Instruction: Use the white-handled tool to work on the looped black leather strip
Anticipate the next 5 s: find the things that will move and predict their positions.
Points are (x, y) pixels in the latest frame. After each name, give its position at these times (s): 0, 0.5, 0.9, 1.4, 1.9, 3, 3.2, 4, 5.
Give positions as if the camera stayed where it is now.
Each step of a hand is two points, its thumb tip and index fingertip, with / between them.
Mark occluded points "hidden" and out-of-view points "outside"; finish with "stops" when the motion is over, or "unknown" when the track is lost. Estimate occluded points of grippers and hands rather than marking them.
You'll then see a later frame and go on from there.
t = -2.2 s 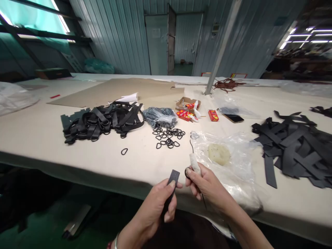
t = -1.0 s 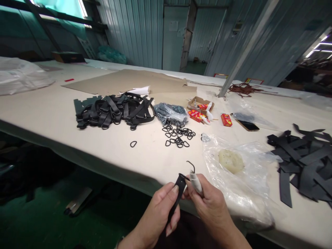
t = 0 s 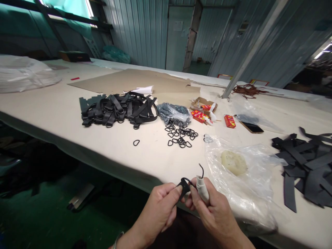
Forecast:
black leather strip: (184, 188) (184, 177) (187, 177) (182, 189) (165, 205) (169, 208) (168, 203) (176, 207) (176, 209)
white-handled tool: (202, 190) (189, 191) (204, 178) (216, 184) (196, 219) (184, 196) (182, 200) outside (191, 208)
black D-ring: (187, 182) (183, 178) (185, 180) (196, 181) (169, 224) (167, 231) (165, 231) hidden hidden
left hand: (182, 183)/(183, 202) (187, 178)/(182, 191) (190, 187)/(192, 196) (165, 198)/(164, 203) (163, 194)/(174, 198) (174, 211)/(182, 205) (172, 208)/(181, 214) (179, 220)/(187, 215) (182, 215)/(183, 205)
right hand: (192, 192)/(189, 192) (193, 191)/(187, 178) (191, 177)/(191, 175) (201, 179)/(205, 179) (183, 221)/(179, 222) (173, 197)/(176, 209) (173, 202)/(177, 209) (182, 229)/(178, 233) (180, 208)/(180, 219)

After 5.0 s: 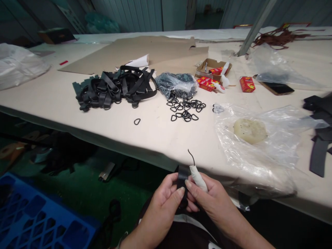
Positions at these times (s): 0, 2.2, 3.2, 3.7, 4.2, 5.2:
black leather strip: (182, 180) hidden (212, 162) (207, 169) (195, 165) (196, 175)
white-handled tool: (198, 179) (316, 139) (300, 170) (260, 166) (244, 167) (216, 169)
right hand: (187, 179)/(188, 189) (305, 131)/(288, 134) (310, 157)/(269, 163) (254, 155)/(238, 163) unknown

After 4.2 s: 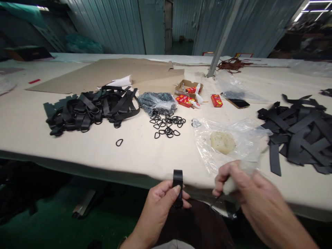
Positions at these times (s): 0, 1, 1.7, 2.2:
black leather strip: (178, 184) (179, 196) (177, 191) (177, 190)
white-handled tool: (218, 181) (197, 186) (191, 197) (198, 189)
left hand: (180, 184)/(185, 192) (182, 194)/(192, 201) (191, 202)/(195, 200) (181, 191)/(189, 186)

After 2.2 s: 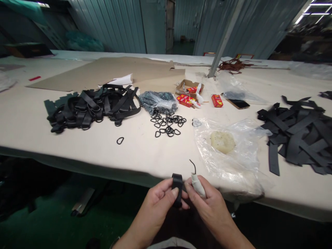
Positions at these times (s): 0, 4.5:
white-handled tool: (198, 187) (198, 139)
right hand: (185, 184)/(186, 191) outside/(232, 238)

